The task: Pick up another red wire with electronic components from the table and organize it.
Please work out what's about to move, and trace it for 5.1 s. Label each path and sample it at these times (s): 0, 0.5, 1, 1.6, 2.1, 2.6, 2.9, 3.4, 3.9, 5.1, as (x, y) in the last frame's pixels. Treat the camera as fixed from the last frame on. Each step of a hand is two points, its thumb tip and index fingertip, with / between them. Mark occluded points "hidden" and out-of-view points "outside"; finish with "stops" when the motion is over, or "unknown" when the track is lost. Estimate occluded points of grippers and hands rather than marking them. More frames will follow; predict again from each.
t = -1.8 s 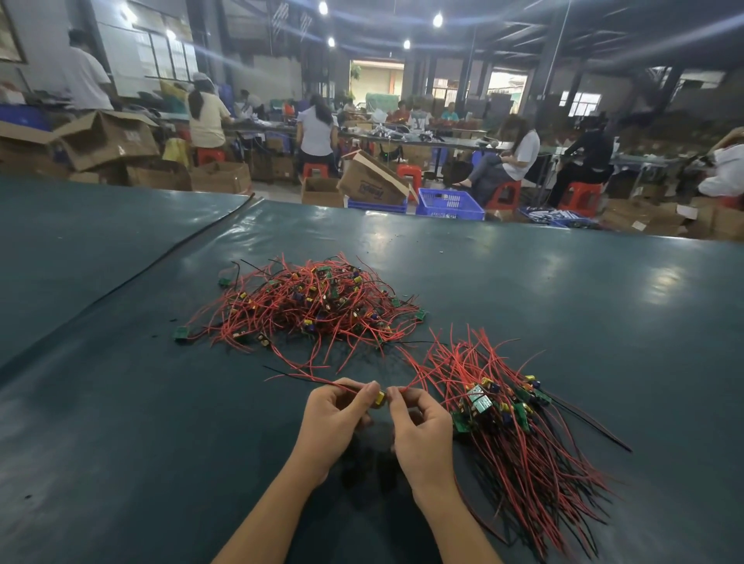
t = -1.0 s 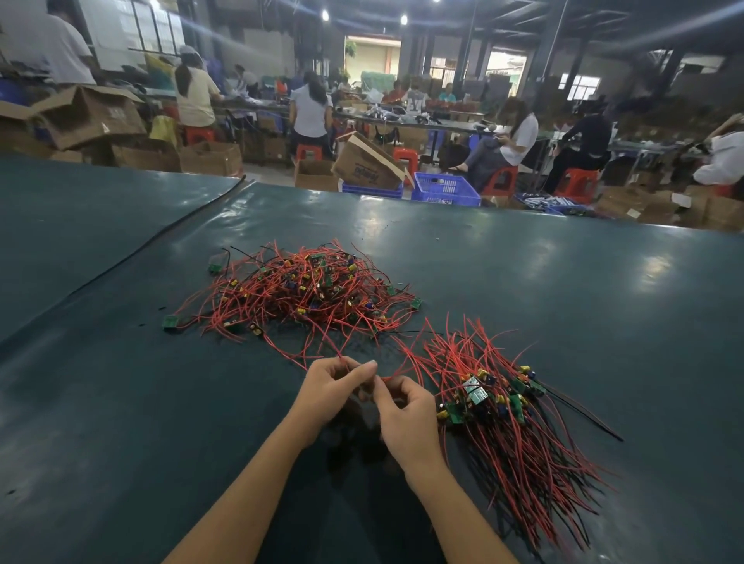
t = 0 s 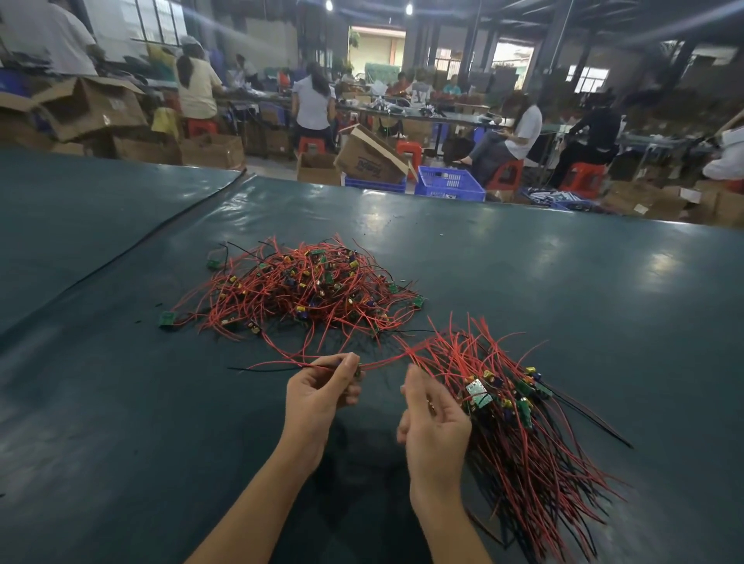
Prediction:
red wire with small circuit board: (353, 370) (369, 374) (318, 350) (373, 411) (379, 410) (384, 396) (384, 394) (378, 391) (382, 395) (477, 378)
left hand: (356, 359)/(360, 363) (364, 365)/(372, 367) (311, 340)/(326, 352) (389, 394)/(396, 376) (376, 373)/(381, 355) (394, 376)/(389, 423) (389, 383)/(382, 417) (381, 384)/(372, 410) (387, 386)/(376, 414) (362, 356)/(368, 381)
right hand: (411, 373)/(399, 373) (440, 363)/(422, 361) (430, 372)/(374, 371) (378, 382)/(358, 390) (381, 388)/(380, 401) (392, 380)/(388, 398) (391, 382)/(389, 395) (473, 360)/(477, 384) (413, 370)/(388, 369) (481, 372)/(448, 354)

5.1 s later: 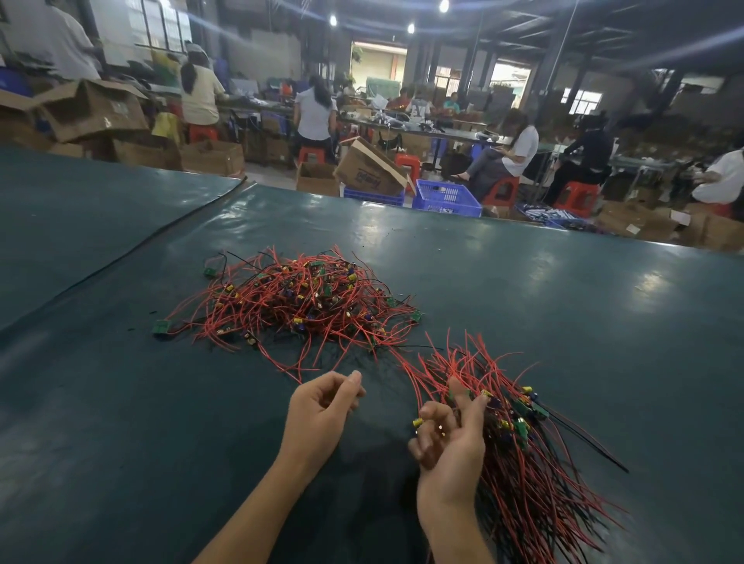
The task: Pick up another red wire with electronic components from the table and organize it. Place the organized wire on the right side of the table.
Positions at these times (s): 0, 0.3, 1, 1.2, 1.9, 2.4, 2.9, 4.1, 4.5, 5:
red wire with small circuit board: (474, 399) (459, 396) stops
red wire with small circuit board: hidden hidden hidden (319, 319) (328, 372) (378, 408) (386, 417) (372, 390) (378, 399) (351, 368)
left hand: (359, 373)/(365, 399) (339, 323)/(336, 312) (320, 330)/(318, 314) (327, 327)/(324, 305) (345, 375)/(345, 352) (385, 419)/(398, 380) (381, 386)/(366, 418) (381, 389)/(381, 399) (391, 401)/(395, 403) (362, 373)/(364, 370)
right hand: (479, 393)/(445, 373) (427, 385)/(420, 372) (413, 384)/(403, 378) (413, 385)/(402, 383) (413, 391)/(398, 391) (396, 391)/(386, 389) (408, 391)/(397, 379) (469, 378)/(458, 373) (400, 389)/(383, 390) (454, 379)/(435, 368)

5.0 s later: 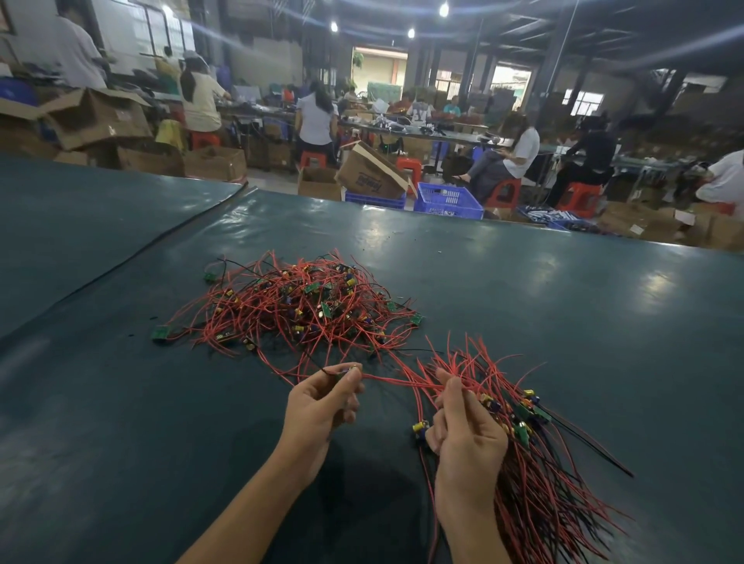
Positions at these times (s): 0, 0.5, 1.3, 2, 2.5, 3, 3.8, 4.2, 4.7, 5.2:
red wire with small circuit board: (349, 372) (365, 397) (387, 403) (393, 396) (392, 402) (387, 393) (441, 395) (471, 397) hidden hidden
red wire with small circuit board: (327, 310) (327, 310) (327, 310) (327, 310) (327, 310) (327, 310) (327, 310) (326, 311) (360, 329) (393, 398)
left hand: (360, 377)/(363, 374) (365, 368)/(379, 406) (394, 397)/(404, 424) (385, 393)/(392, 400) (383, 391)/(394, 406) (377, 386)/(385, 402) (349, 366)/(359, 381) (339, 312)/(328, 298) (367, 333)/(366, 314) (387, 413)/(387, 404)
right hand: (453, 382)/(433, 371) (401, 391)/(376, 398) (403, 396)/(389, 412) (456, 385)/(452, 396) (415, 386)/(398, 389) (498, 384)/(452, 377) (454, 387)/(426, 427) (477, 385)/(463, 368) (439, 382)/(415, 369) (405, 390)/(393, 406)

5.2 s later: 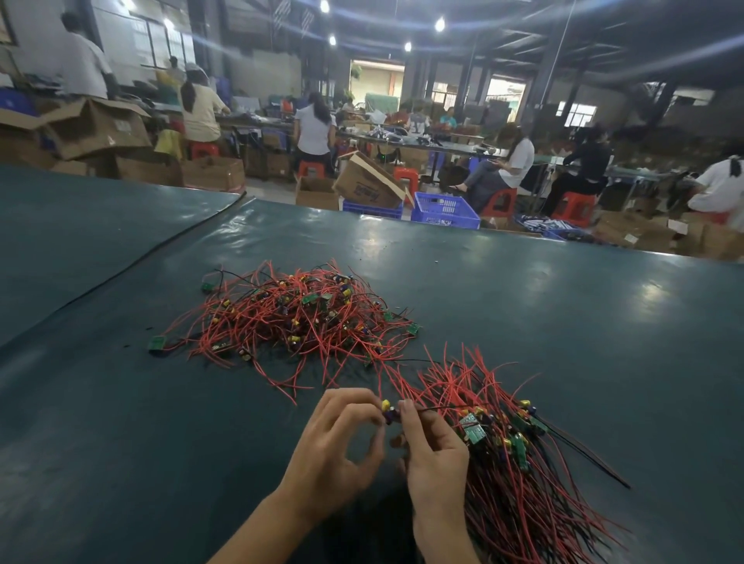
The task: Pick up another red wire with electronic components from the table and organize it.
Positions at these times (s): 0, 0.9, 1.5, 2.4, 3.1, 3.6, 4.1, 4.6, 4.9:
red wire with small circuit board: (389, 410) (378, 421) (363, 418) (349, 410) (374, 421) (371, 404) (363, 415) (375, 412) (371, 411)
left hand: (383, 426)/(384, 417) (382, 412)/(377, 435) (376, 402)/(372, 438) (366, 391)/(353, 430) (376, 402)/(395, 435) (377, 403)/(383, 424) (367, 398)/(363, 432) (365, 412)/(377, 426) (387, 417)/(376, 428)
right hand: (401, 402)/(390, 419) (381, 416)/(372, 430) (435, 392)/(434, 409) (445, 392)/(425, 402) (379, 411)/(371, 415) (383, 409)/(374, 412) (378, 408)/(363, 413) (388, 409)/(381, 422) (383, 412)/(377, 421)

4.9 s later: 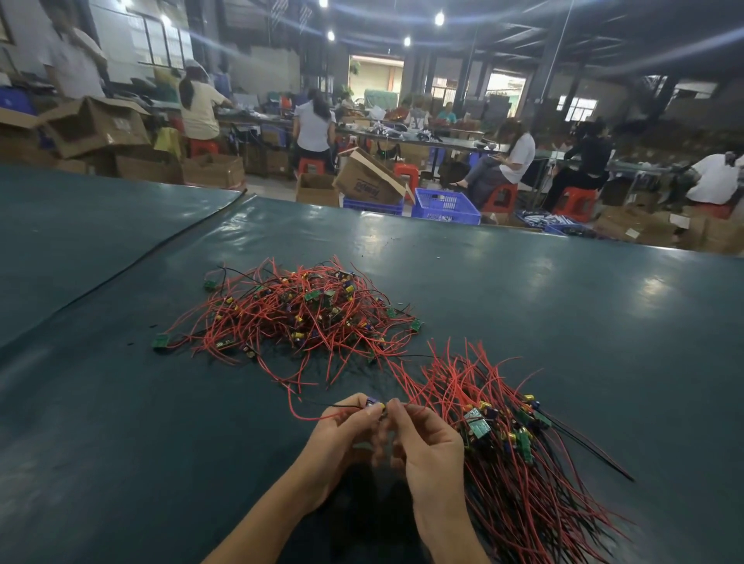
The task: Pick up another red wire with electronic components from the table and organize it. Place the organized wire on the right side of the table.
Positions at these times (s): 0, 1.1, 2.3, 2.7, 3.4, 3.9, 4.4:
red wire with small circuit board: (377, 406) (352, 392) (349, 388) (391, 436) (429, 432) (435, 422) (438, 417)
left hand: (392, 412)/(382, 423) (365, 385)/(365, 427) (365, 385)/(366, 419) (406, 434)/(388, 435) (400, 424)/(394, 435) (367, 395)/(365, 412) (336, 323)/(335, 312)
right hand: (389, 406)/(382, 415) (438, 392)/(422, 395) (448, 386)/(422, 388) (391, 402)/(380, 409) (407, 414)/(421, 390) (382, 421)/(379, 402) (360, 427)/(357, 411)

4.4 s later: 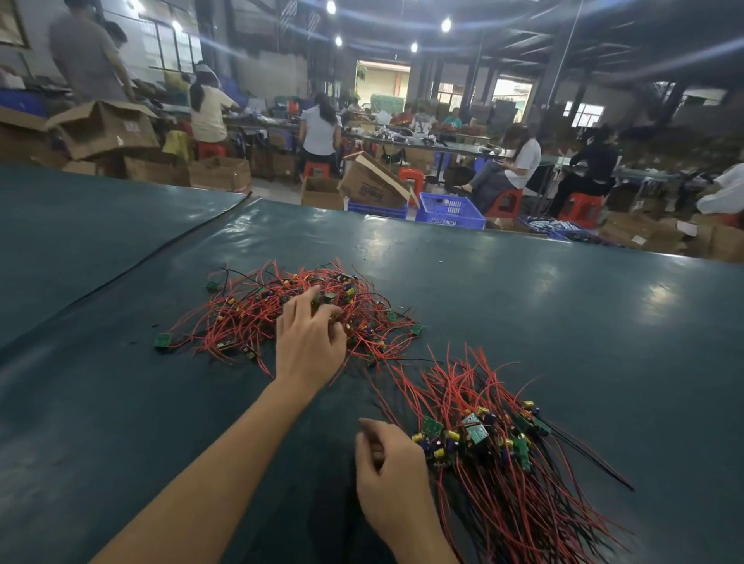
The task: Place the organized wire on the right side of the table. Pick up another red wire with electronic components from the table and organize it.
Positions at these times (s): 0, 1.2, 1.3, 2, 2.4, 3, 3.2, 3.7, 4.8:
red wire with small circuit board: (319, 299) (325, 298) (329, 294) (377, 409) (400, 398) (395, 397) (387, 399) (381, 409) (376, 406)
left hand: (336, 325)/(335, 314) (334, 296)/(325, 295) (342, 290)/(333, 292) (386, 418)/(389, 373) (381, 398)/(393, 428) (366, 390)/(370, 398) (368, 391)/(369, 398) (384, 398)/(389, 430) (379, 394)/(380, 428)
right hand: (358, 429)/(355, 413) (361, 423)/(361, 410) (360, 424)/(360, 411) (393, 403)/(382, 402) (427, 396)/(410, 392) (422, 397)/(405, 396) (416, 395)/(404, 390) (409, 396)/(398, 388) (474, 390)/(462, 388)

